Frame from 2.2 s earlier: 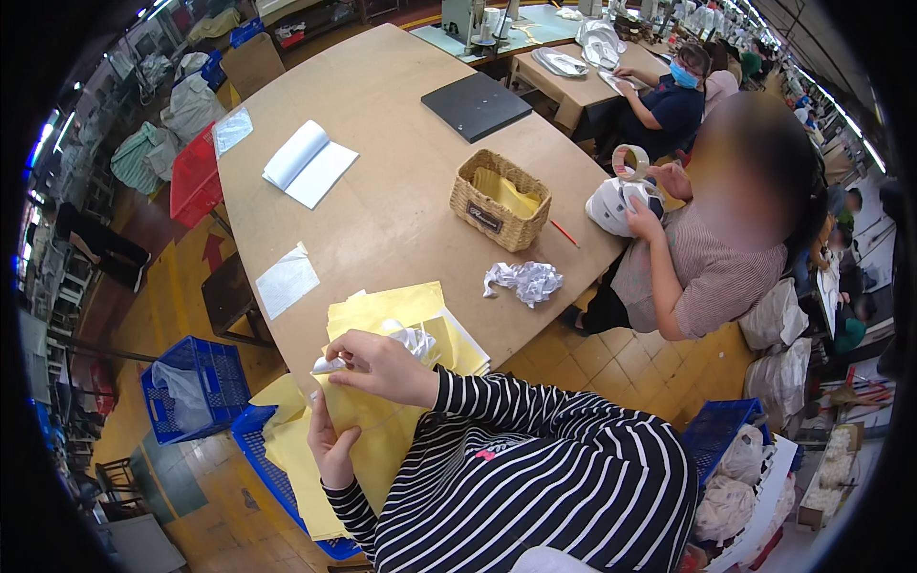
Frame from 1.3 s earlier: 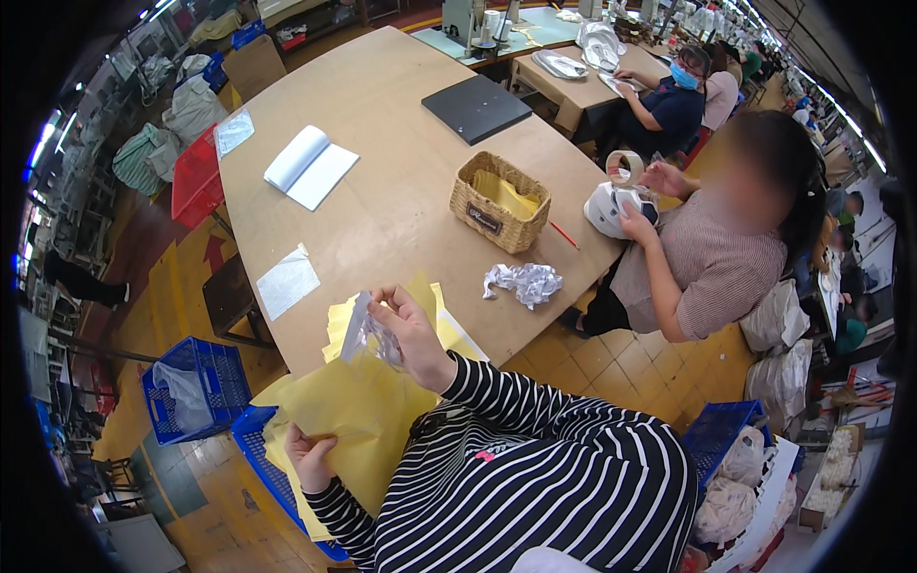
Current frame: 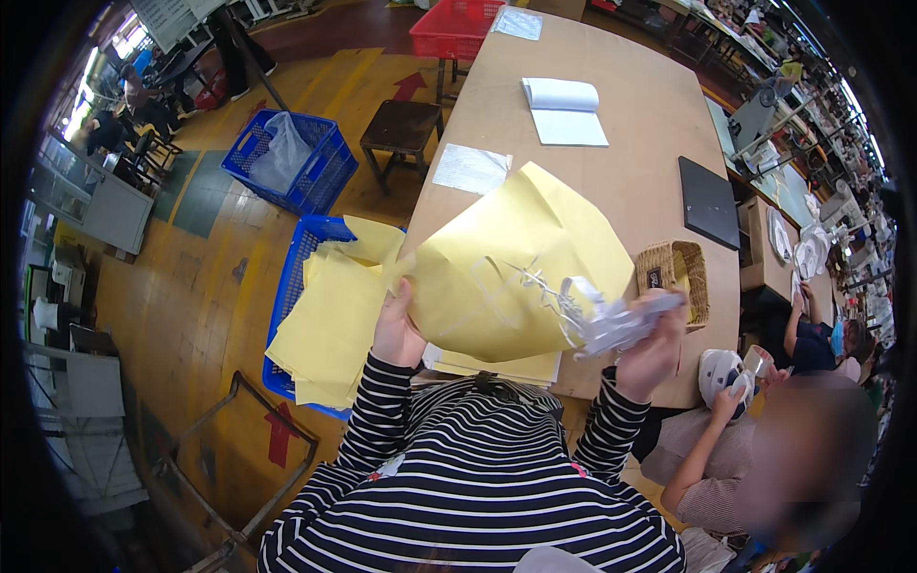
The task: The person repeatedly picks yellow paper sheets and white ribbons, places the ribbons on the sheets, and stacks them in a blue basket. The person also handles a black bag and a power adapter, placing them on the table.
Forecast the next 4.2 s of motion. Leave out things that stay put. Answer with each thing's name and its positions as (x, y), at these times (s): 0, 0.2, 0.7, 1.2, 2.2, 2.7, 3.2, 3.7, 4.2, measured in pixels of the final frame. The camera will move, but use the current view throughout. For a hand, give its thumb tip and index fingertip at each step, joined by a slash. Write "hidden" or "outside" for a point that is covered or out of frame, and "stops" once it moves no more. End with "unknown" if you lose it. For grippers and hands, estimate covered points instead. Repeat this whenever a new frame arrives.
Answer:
yellow backing sheet: (509, 265) (487, 245) (452, 248) (439, 238) (379, 254) (314, 272) (290, 318) (326, 331) (325, 338)
white ribbon-like trim strip: (609, 321) (562, 348) (677, 380) (596, 317) (621, 318) (627, 346) stops
yellow backing sheet: (502, 367) (502, 367) (502, 367) (502, 367) (502, 367) (502, 367) (502, 367) (502, 367) (492, 335)
left hand: (400, 280)/(420, 263) (379, 270)/(392, 258) (342, 282)/(352, 271) (351, 271)/(369, 258) (268, 301)/(273, 290) (239, 304)/(227, 292) (251, 372)/(254, 364) (298, 375)/(284, 396) (436, 331)/(438, 313)
right hand: (673, 310)/(666, 294) (600, 384)/(590, 370) (760, 396)/(756, 394) (586, 334)/(595, 293) (634, 305)/(636, 299) (638, 356)/(643, 350) (642, 353)/(644, 348) (640, 350)/(647, 349) (640, 355)/(651, 351)

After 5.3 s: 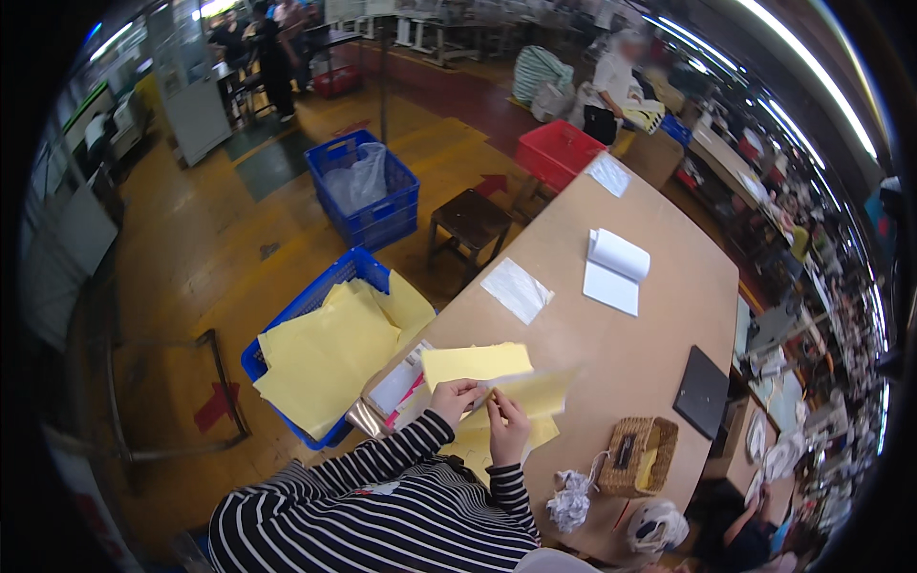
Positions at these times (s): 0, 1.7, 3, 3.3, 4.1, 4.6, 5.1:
yellow backing sheet: (513, 408) (524, 439) (490, 452) (490, 452) (479, 443) (486, 456) (485, 462)
left hand: (481, 391)/(484, 390) (493, 426)/(512, 409) (491, 439)/(517, 424) (507, 445)/(525, 435) (499, 418)/(505, 409) (498, 428)/(505, 418) (495, 430)/(500, 424)
right hand: (492, 405)/(496, 394) (502, 432)/(513, 426) (513, 438)/(507, 437) (529, 432)/(524, 437) (510, 415)/(514, 415) (511, 427)/(520, 422) (507, 432)/(511, 427)

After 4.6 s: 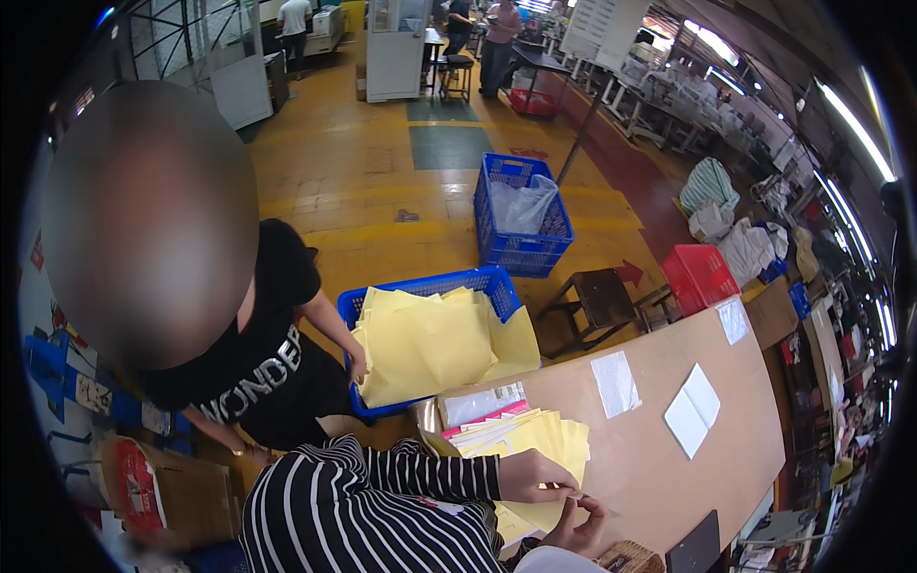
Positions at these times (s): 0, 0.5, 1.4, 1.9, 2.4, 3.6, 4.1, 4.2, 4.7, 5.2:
yellow backing sheet: (533, 513) (531, 517) (551, 504) (552, 488) (566, 484) (534, 413) (464, 369) (459, 356) (453, 345) (554, 348)
white ribbon-like trim strip: hidden hidden (559, 502) (564, 486) (564, 493) (564, 465) (536, 443) (537, 448) (529, 436) (587, 496)
left hand: (566, 496)/(574, 490) (563, 496)/(568, 493) (565, 470)/(570, 464) (566, 456)/(570, 449) (566, 461)/(571, 455) (501, 357)/(506, 361) (409, 317)/(416, 319) (399, 312)/(405, 316) (412, 320)/(406, 308) (539, 341)/(543, 332)
right hand: (570, 500)/(580, 500) (566, 502)/(574, 500) (572, 510)/(581, 503) (567, 507)/(580, 490) (564, 506)/(578, 491) (569, 476)/(578, 463) (554, 470)/(560, 459) (552, 474)/(558, 464) (538, 491)/(546, 486) (587, 524)/(594, 524)

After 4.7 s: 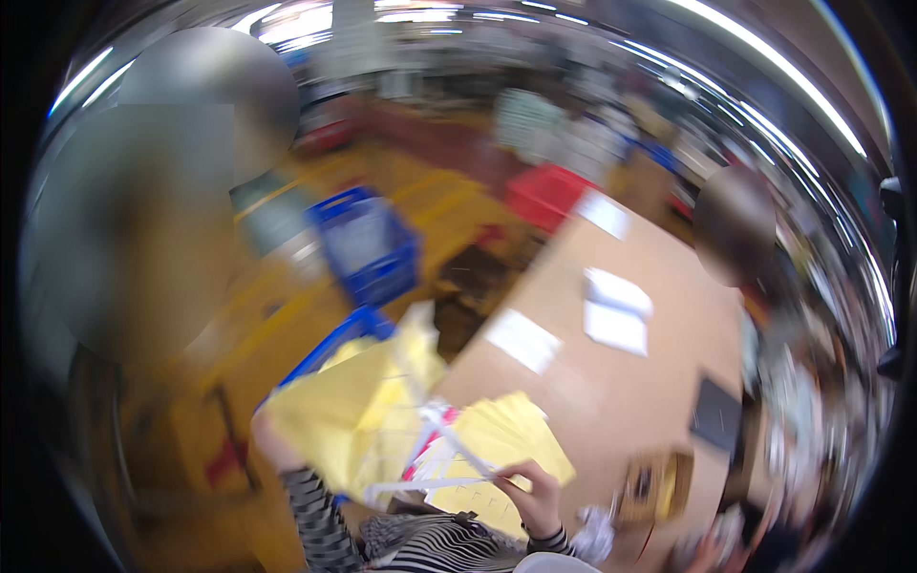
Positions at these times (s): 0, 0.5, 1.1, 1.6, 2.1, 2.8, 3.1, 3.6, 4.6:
yellow backing sheet: (344, 408) (431, 351) (477, 382) (497, 357) (508, 326) (489, 362) (481, 361) (440, 347) (384, 387)
white ribbon-like trim strip: (451, 444) (541, 459) (620, 502) (569, 465) (620, 492) (645, 523) (632, 487) (600, 485) (545, 459)
left hand: (297, 410)/(287, 403) (412, 356)/(411, 345) (465, 353)/(466, 346) (492, 346)/(493, 342) (499, 325)/(500, 325) (439, 271)/(447, 275) (392, 258)/(399, 259) (351, 278)/(357, 280) (269, 322)/(273, 321)
right hand: (497, 482)/(500, 473) (565, 479)/(572, 474) (645, 536)/(656, 535) (579, 502)/(584, 495) (637, 530)/(641, 528) outside outside (686, 558)/(688, 557) (678, 474)/(709, 474)

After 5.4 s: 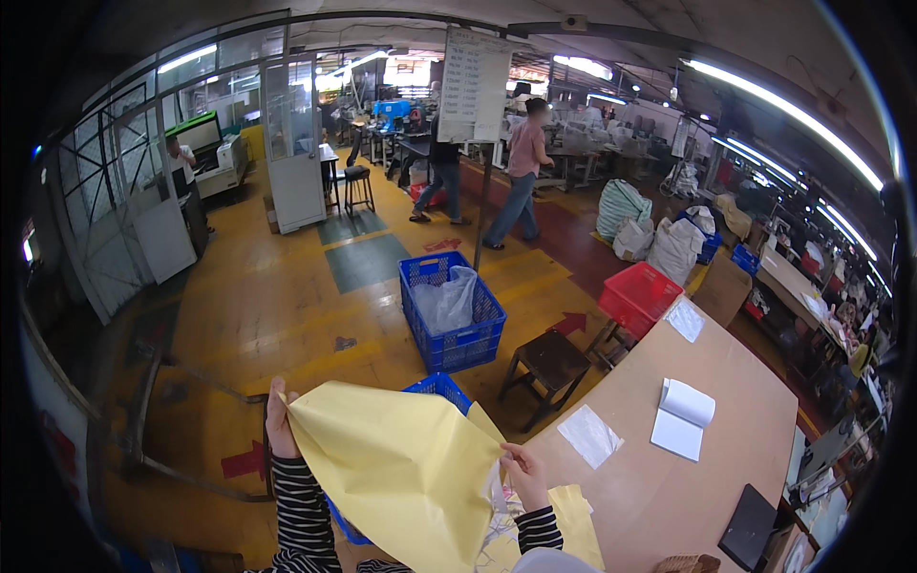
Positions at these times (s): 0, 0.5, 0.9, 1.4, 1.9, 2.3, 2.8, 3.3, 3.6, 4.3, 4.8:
yellow backing sheet: (401, 466) (512, 412) (515, 467) (550, 529) (520, 510) (539, 520) (539, 533) (541, 523) (520, 499) (529, 520) (509, 527)
white ribbon-like trim strip: (497, 501) (603, 479) (629, 516) (624, 514) (629, 530) (646, 541) outside outside outside (583, 536) (562, 528)
left hand: (277, 393)/(281, 390) (410, 442)/(394, 417) (529, 511)/(541, 499) (533, 522)/(535, 515) (502, 517)/(507, 512) (498, 514)/(500, 509) (480, 508)/(480, 505) (481, 475)/(475, 474) (470, 461)/(465, 461) (469, 491)/(468, 485) (449, 505)/(452, 497)
right hand: (503, 461)/(505, 445) (544, 470)/(542, 454) (556, 521)/(552, 506) (617, 529)/(619, 524) (672, 543)/(675, 537) (695, 550)/(696, 542) outside unknown

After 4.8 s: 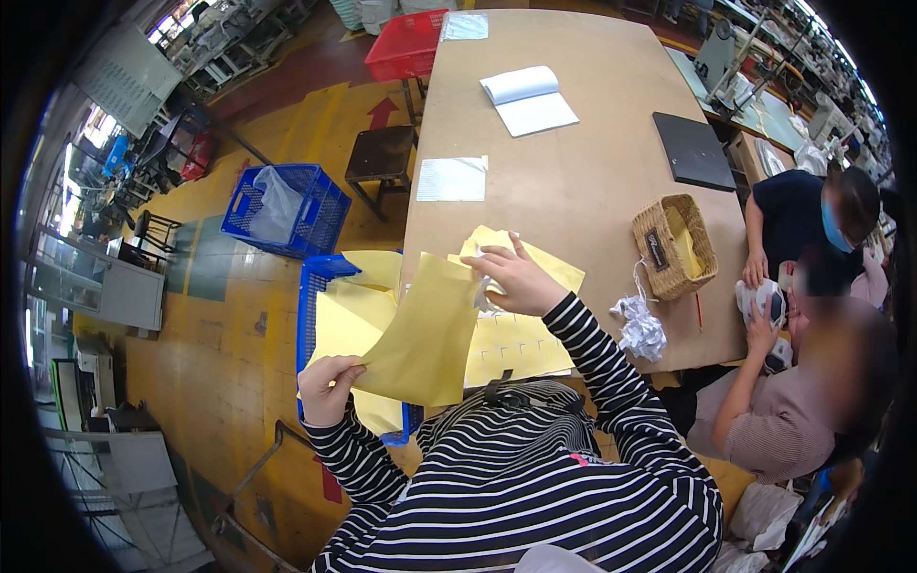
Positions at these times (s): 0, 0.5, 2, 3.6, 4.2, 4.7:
yellow backing sheet: (427, 332) (395, 303) (377, 304) (362, 372) (346, 371) (346, 371)
white ribbon-like trim strip: (483, 284) (533, 262) (651, 318) (618, 327) (614, 317) (627, 319)
left hand: (360, 368)/(353, 360) (307, 355)/(307, 350) (324, 277)/(311, 263) (378, 411)/(384, 406) (414, 342)/(404, 333) (475, 344)/(463, 324)
right hand: (492, 292)/(467, 258) (559, 261)/(557, 246) (630, 315)/(630, 311) (624, 257)/(623, 248) (621, 279)/(619, 271) (603, 309)/(601, 302)

